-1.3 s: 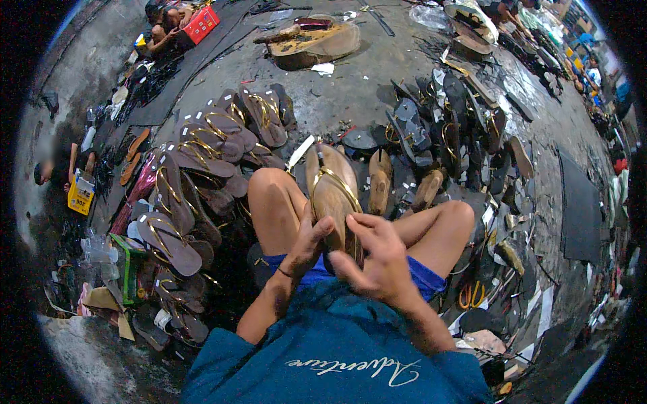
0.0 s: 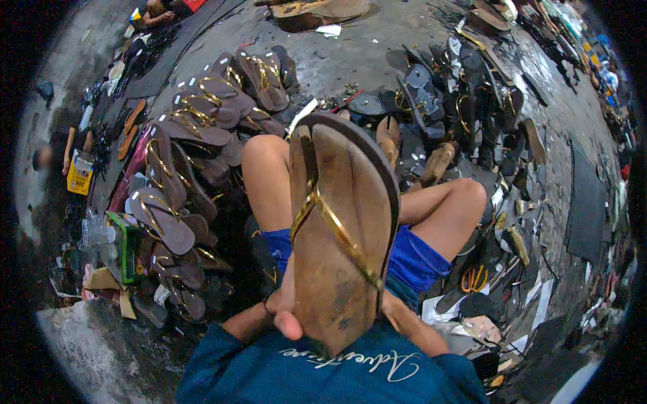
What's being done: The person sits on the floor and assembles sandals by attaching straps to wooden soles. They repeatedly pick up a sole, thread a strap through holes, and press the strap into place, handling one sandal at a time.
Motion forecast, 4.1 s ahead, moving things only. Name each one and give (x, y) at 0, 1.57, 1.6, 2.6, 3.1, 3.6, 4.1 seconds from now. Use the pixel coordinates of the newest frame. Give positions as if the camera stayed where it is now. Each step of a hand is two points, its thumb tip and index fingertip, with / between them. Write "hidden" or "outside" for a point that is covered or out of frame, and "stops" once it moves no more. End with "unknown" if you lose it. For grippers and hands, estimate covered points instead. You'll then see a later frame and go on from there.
brown sandal with gold straps: (369, 212) (433, 241) (427, 231) (324, 182) (153, 257) hidden hidden
wooden shoe last: (336, 237) (433, 297) (432, 280) (357, 185) (417, 167) (412, 150) (412, 150)
left hand: (291, 321)/(329, 229) (351, 289)/(369, 271) (352, 285)/(365, 258) (314, 178)/(318, 143) (120, 251)/(129, 247) (219, 179)/(213, 167) (367, 173)/(367, 164)
right hand: (356, 273)/(347, 268) (432, 301)/(425, 243) (425, 291)/(421, 236) (369, 232)/(385, 196) (413, 174)/(427, 167) (411, 117)/(418, 112) (422, 109)/(417, 106)

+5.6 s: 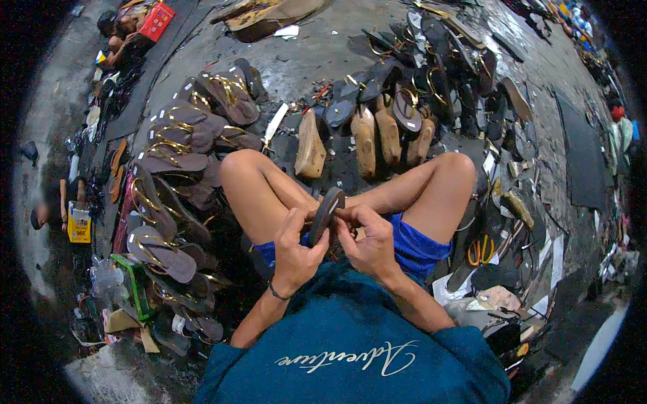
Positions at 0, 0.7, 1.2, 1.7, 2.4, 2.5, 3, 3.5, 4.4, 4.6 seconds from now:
brown sandal with gold straps: (327, 217) (331, 266) (298, 235) (297, 196) (291, 197) (291, 194) (308, 194) (315, 189) (296, 177) (296, 172)
wooden shoe last: (421, 141) (421, 141) (424, 138) (384, 186) (347, 174) (353, 182) stops
left hand: (326, 229)/(318, 219) (321, 281)/(325, 255) (288, 226)/(287, 210) (292, 186)/(305, 175) (293, 192)/(294, 173) (298, 196)/(298, 178) (318, 206)/(321, 194) (324, 207)/(327, 198) (310, 201)/(305, 191) (312, 193)/(306, 179)
right hand: (342, 221)/(345, 212) (369, 276)/(347, 254) (417, 136)/(426, 127) (428, 211)/(399, 204) (359, 194)/(364, 178) (333, 212)/(337, 198) (336, 215)/(340, 212) (349, 228)/(346, 230) (366, 210)/(365, 198) (362, 210)/(362, 201)

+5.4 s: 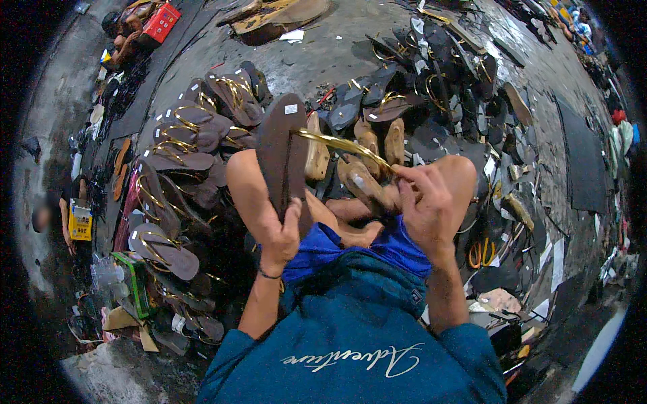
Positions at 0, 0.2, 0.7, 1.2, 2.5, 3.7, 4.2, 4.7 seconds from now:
brown sandal with gold straps: (283, 162) (278, 167) (290, 153) (306, 145) (327, 173) (328, 200) (324, 218) (332, 222)
left hand: (296, 199)/(282, 179) (280, 203)/(273, 186) (302, 185)/(297, 164) (327, 198)/(315, 175) (327, 221)/(320, 191) (305, 243)/(299, 221) (330, 222)/(324, 198) (335, 233)/(337, 207)
right hand: (399, 183)/(400, 171) (418, 171)/(415, 161) (350, 206)/(349, 197) (351, 193)/(358, 182) (365, 191)/(373, 157) (420, 166)/(409, 167) (353, 216)/(350, 206) (353, 224)/(354, 215)

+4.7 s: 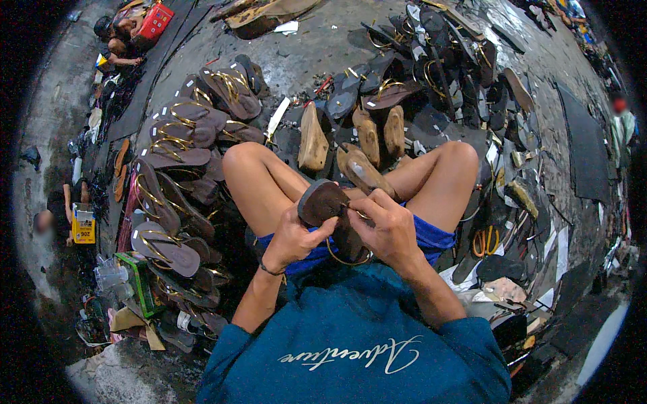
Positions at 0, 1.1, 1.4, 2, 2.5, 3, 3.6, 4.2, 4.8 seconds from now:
brown sandal with gold straps: (332, 212) (378, 188) (382, 205) (313, 220) (289, 168) (280, 164) (340, 199) (345, 196) (359, 220)
wooden shoe last: (362, 170) (362, 170) (362, 170) (353, 163) (317, 202) (303, 176) (307, 208) (298, 244) (370, 242)
left hand: (335, 224)/(336, 198) (329, 218)/(338, 201) (350, 237)/(358, 227) (314, 218)/(319, 195) (274, 180)/(312, 167) (291, 177)/(310, 164) (297, 225)/(315, 182) (279, 332)/(303, 223) (336, 226)/(337, 227)
right hand: (353, 214)/(354, 205) (404, 157)/(406, 143) (399, 162)/(397, 150) (364, 184)/(372, 166) (355, 251)/(365, 214) (326, 220)/(344, 180) (351, 239)/(351, 212) (368, 277)/(368, 293) (434, 253)/(378, 207)

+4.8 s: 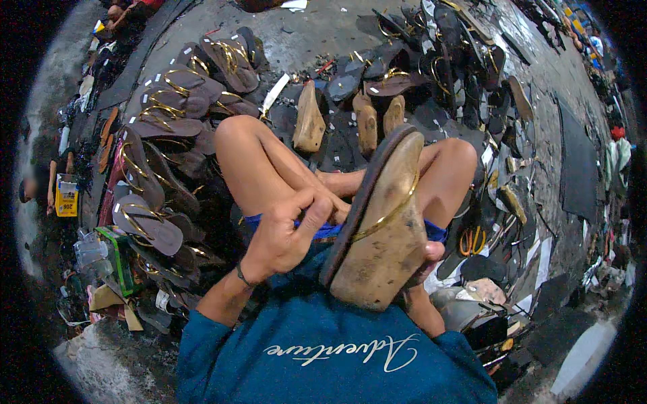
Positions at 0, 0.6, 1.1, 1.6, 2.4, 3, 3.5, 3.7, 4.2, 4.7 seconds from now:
brown sandal with gold straps: (362, 207) (411, 214) (348, 181) (293, 154) (342, 184) (142, 108) (276, 75) stops
wooden shoe last: (386, 232) (432, 246) (386, 201) (333, 153) (340, 147) (340, 147) (340, 147) (340, 147) (340, 147) (353, 155)
brown sandal with gold straps: (346, 79) (346, 79) (346, 79) (346, 79) (346, 79) (350, 79) (323, 135) (320, 172) (336, 252) (301, 202)
left hand: (335, 211)/(334, 212) (345, 261)/(354, 268) (322, 228)/(317, 199) (273, 154)/(311, 133) (316, 168)/(354, 171) (156, 112)/(131, 113) (330, 161)/(321, 127) (319, 185)/(312, 160) (333, 265)/(342, 235) (293, 194)/(294, 180)
right hand: (434, 248)/(377, 195) (445, 261)/(411, 215) (328, 224)/(339, 196) (347, 204)/(366, 157) (370, 138)/(366, 120) (349, 93)/(344, 80) (353, 151)/(367, 121) (338, 183)/(345, 172) (383, 266)/(360, 242) (356, 190)/(363, 152)

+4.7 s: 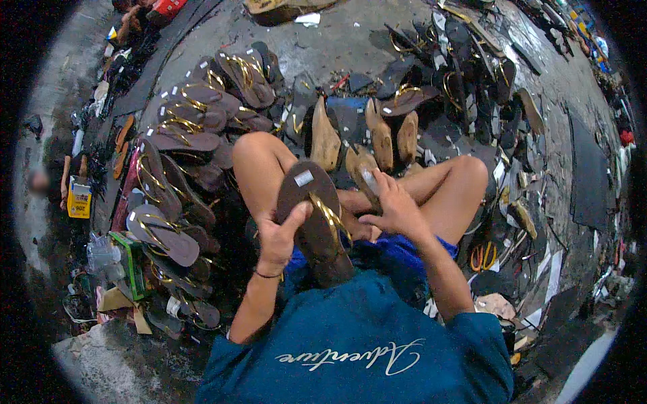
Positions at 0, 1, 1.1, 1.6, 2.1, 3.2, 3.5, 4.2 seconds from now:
wooden shoe last: (366, 177) (348, 128) stops
brown sandal with gold straps: (315, 222) (316, 215) (317, 217) (317, 220) (320, 223) (275, 208) (273, 201) (300, 166)
wooden shoe last: (323, 137) (318, 124) (319, 131) (325, 136) (319, 129) (298, 205) (296, 197) (323, 162)
left hand: (308, 213)/(308, 199) (324, 227)/(329, 204) (324, 226)/(329, 205) (321, 227)/(332, 203) (321, 224)/(330, 202) (265, 209)/(300, 187) (268, 195)/(306, 177) (320, 164)/(309, 146)
right hand: (369, 208)/(376, 171) (312, 152)/(323, 123) (320, 153)/(330, 124) (336, 148)/(350, 128) (330, 152)/(325, 126) (312, 235)/(322, 202) (308, 222)/(318, 191) (336, 234)/(355, 181)

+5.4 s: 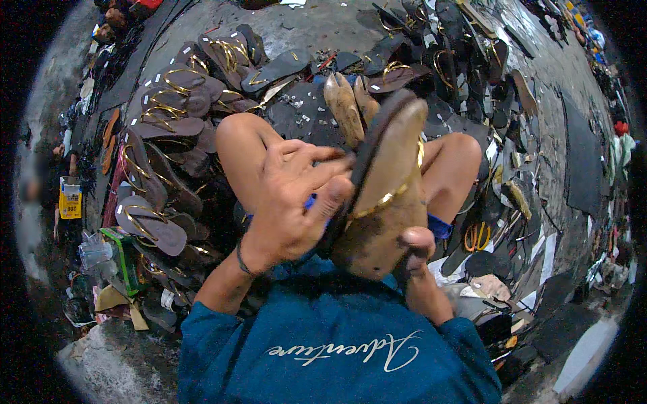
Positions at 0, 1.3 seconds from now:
brown sandal with gold straps: (364, 167) (345, 172)
left hand: (361, 202)/(340, 154) (320, 223)/(313, 193)
right hand: (411, 234)/(367, 187) (322, 219)/(346, 175)

